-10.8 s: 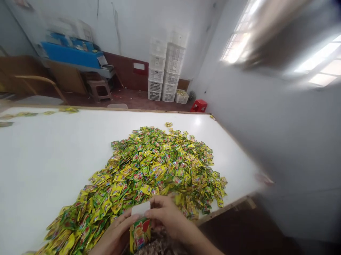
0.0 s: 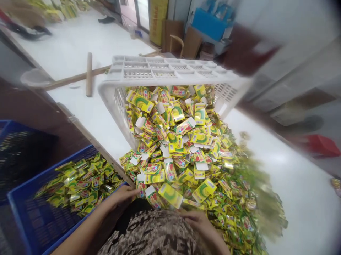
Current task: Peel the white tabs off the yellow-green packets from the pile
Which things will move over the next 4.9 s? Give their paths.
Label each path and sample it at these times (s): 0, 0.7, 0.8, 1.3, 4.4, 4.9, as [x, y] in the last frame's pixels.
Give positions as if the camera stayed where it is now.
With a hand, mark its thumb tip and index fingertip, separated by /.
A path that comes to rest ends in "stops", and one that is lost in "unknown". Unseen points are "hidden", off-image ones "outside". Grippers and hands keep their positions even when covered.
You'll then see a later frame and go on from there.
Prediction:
yellow-green carton with white flap: [153, 198] [166, 208] [170, 212] [188, 212] hidden [202, 254]
left hand: [139, 186]/[133, 193] [162, 196]/[158, 204] [165, 203]/[161, 203] [179, 208]/[173, 199] unknown
right hand: [186, 220]/[180, 214] [172, 229]/[168, 227] [174, 231]/[171, 228] [187, 221]/[185, 215] unknown

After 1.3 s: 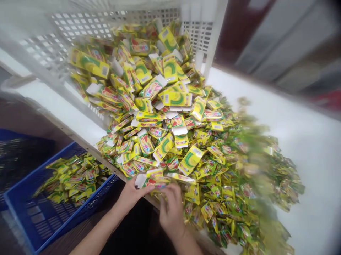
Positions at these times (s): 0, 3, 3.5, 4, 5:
yellow-green carton with white flap: [151, 181] hidden [165, 231] [172, 238] outside

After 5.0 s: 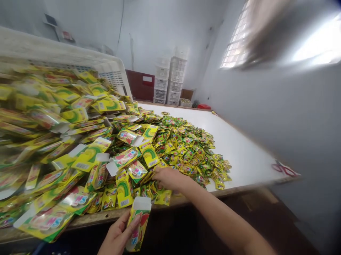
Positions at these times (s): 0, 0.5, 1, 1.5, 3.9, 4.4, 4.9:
yellow-green carton with white flap: [138, 224] [145, 229] [148, 240] outside [157, 247] hidden hidden
small yellow-green sachets: [160, 172] [164, 192] [155, 212] [155, 228] hidden hidden hidden
left hand: [141, 215]/[144, 205] [147, 216]/[153, 208] [148, 225]/[155, 223] [154, 246]/[159, 231] unknown
right hand: [160, 187]/[154, 185] [161, 184]/[160, 179] [155, 212]/[150, 211] [156, 230]/[152, 232] [156, 251]/[156, 245] [161, 186]/[164, 189] [161, 186]/[165, 189]

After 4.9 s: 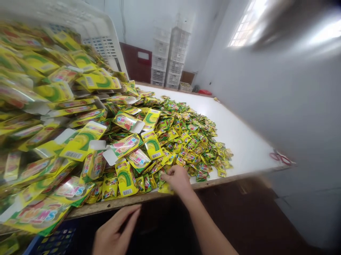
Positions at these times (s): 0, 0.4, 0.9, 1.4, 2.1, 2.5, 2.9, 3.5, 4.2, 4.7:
yellow-green carton with white flap: [126, 178] [126, 178] [126, 178] [126, 178] [126, 178] [126, 178] [125, 176] [140, 217] [155, 253] outside
small yellow-green sachets: [166, 186] [175, 189] [187, 194] [172, 182] [175, 184] [170, 195] [163, 205] [153, 186] [159, 223] hidden
right hand: [164, 176]/[169, 178] [178, 193]/[179, 189] [188, 197]/[188, 199] [174, 175]/[177, 177] [176, 186]/[176, 190] [168, 198]/[168, 196] [162, 201]/[161, 200] [151, 188]/[151, 182] [161, 225]/[153, 226] outside/[152, 253]

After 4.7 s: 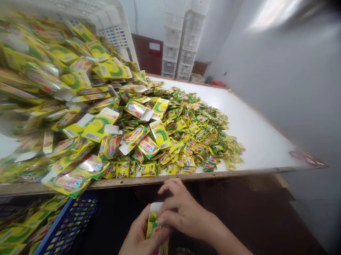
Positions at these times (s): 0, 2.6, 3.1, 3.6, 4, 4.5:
yellow-green carton with white flap: [149, 147] [149, 147] [149, 147] [149, 147] [149, 139] [161, 145]
small yellow-green sachets: hidden [212, 143] [187, 176] [174, 174] [183, 175] [192, 162]
right hand: [155, 226]/[157, 224] [209, 138]/[215, 143] [189, 173]/[191, 175] [176, 176]/[177, 175] [185, 170]/[183, 170] [191, 158]/[191, 156]

